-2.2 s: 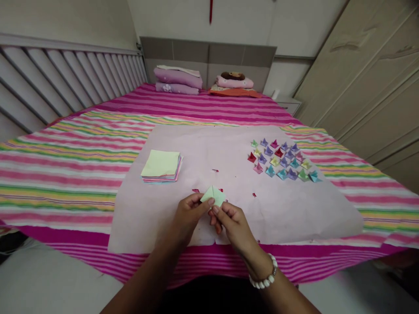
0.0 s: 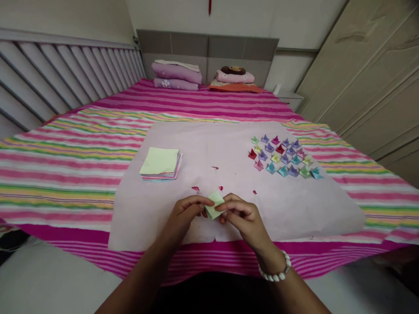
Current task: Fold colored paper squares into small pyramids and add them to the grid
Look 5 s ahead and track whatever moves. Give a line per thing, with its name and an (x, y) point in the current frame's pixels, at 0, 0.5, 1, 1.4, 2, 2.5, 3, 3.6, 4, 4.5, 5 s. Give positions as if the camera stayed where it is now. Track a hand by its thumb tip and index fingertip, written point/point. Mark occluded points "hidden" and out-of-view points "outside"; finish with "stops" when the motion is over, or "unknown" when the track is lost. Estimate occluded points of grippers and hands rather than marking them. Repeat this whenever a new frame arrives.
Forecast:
left hand: (204, 204)/(211, 205) (213, 207)/(210, 192) (216, 207)/(213, 211) (208, 202)/(206, 186) (213, 212)/(214, 200) (212, 210)/(214, 203) (212, 210)/(214, 209) (213, 208)/(208, 212) (210, 204)/(209, 204) (213, 206)/(209, 205) (212, 204)/(217, 202)
right hand: (222, 211)/(217, 210) (219, 210)/(219, 196) (214, 209)/(221, 218) (218, 207)/(223, 215) (220, 209)/(227, 205) (221, 207)/(221, 196) (218, 209)/(217, 204) (218, 207)/(217, 210) (219, 206)/(222, 207) (220, 203)/(220, 204) (219, 203)/(218, 208)

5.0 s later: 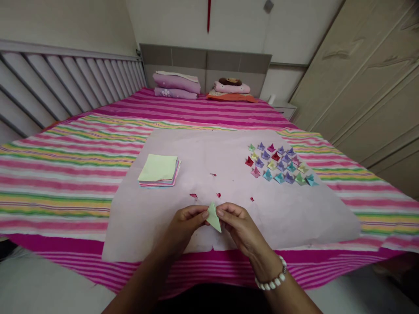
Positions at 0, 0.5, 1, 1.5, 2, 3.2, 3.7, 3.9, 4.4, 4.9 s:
light green origami paper: (213, 217) (214, 216) (211, 208) (211, 214) (216, 214) (212, 209) (213, 213) (212, 216) (211, 214) (212, 213)
left hand: (210, 212)/(215, 209) (208, 213)/(207, 206) (213, 211)/(217, 218) (210, 216)/(217, 212) (212, 215)/(210, 206) (211, 212)/(206, 197) (210, 209)/(214, 209) (212, 211)/(215, 216) (211, 207)/(209, 216) (214, 207)/(209, 219)
right hand: (216, 210)/(215, 215) (213, 213)/(215, 210) (216, 212)/(208, 209) (217, 213)/(207, 210) (218, 211)/(215, 209) (210, 217)/(214, 212) (209, 216)/(208, 224) (205, 219)/(208, 227) (207, 216)/(205, 229) (207, 216)/(206, 225)

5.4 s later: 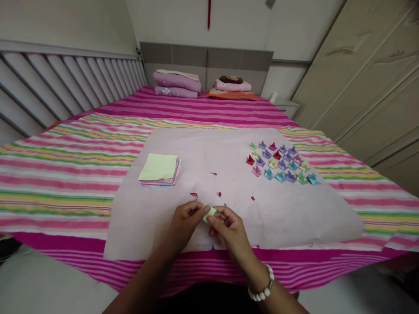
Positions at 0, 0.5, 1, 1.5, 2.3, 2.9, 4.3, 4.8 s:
left hand: (211, 208)/(207, 218) (211, 217)/(202, 212) (212, 219)/(202, 214) (211, 217)/(211, 214) (210, 217)/(209, 217) (214, 216)/(206, 204) (212, 218)/(214, 213) (208, 217)/(209, 221)
right hand: (208, 217)/(210, 216) (213, 214)/(214, 207) (210, 218)/(216, 214) (212, 215)/(214, 213) (215, 218)/(215, 216) (214, 214)/(219, 201) (215, 217)/(220, 207) (212, 216)/(211, 218)

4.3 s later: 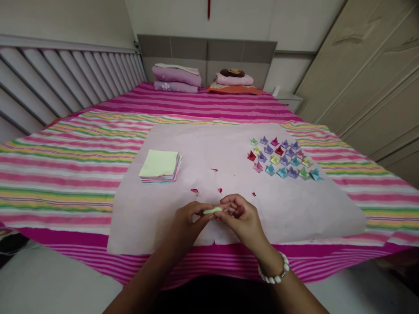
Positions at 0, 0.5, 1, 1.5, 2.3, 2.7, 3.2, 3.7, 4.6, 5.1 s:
light green origami paper: (213, 211) (209, 213) (211, 212) (213, 209) (208, 205) (214, 204) (210, 190) stops
left hand: (213, 214)/(214, 209) (209, 213)/(210, 217) (210, 213)/(211, 217) (209, 208)/(209, 210) (204, 199)/(204, 207) (208, 204)/(214, 204) (208, 187)/(210, 188) (208, 191)/(209, 192) (206, 192)/(207, 189) (205, 196)/(210, 192)
right hand: (215, 213)/(221, 204) (213, 213)/(212, 214) (214, 211)/(216, 217) (214, 209)/(215, 210) (213, 200)/(217, 206) (214, 200)/(218, 206) (212, 191)/(212, 188) (212, 191)/(211, 192) (217, 191)/(216, 191) (218, 192)/(214, 192)

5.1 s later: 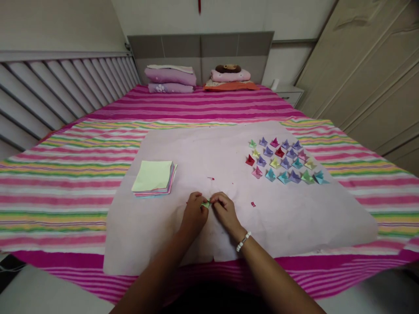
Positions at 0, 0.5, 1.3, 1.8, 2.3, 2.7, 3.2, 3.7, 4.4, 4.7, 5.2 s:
light green origami paper: (206, 204) (207, 203) (209, 202) (209, 197) (218, 182) (247, 146) (244, 145) stops
left hand: (202, 208)/(208, 203) (205, 201)/(208, 202) (204, 202)/(210, 202) (205, 199)/(212, 197) (196, 187)/(196, 182) (197, 191)/(198, 185) stops
right hand: (215, 203)/(211, 204) (215, 204)/(210, 202) (218, 205)/(212, 209) (218, 202)/(212, 205) (229, 187)/(221, 187) (253, 148)/(249, 148) (245, 146)/(247, 143) (251, 143)/(250, 140) (279, 165)/(275, 163) (267, 176)/(265, 176) (268, 174)/(265, 172)

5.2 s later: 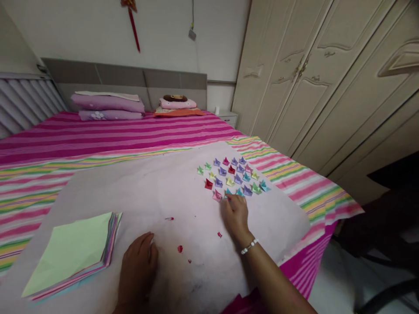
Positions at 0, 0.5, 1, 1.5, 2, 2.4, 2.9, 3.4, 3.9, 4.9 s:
right hand: (227, 198)/(224, 196) (233, 199)/(231, 195) (218, 198)/(216, 195) (221, 201)/(217, 201) (225, 185)/(223, 182) (223, 186)/(220, 187) (213, 185)/(213, 187) (212, 185)/(210, 188) (213, 188)/(211, 191) (206, 174)/(202, 173)

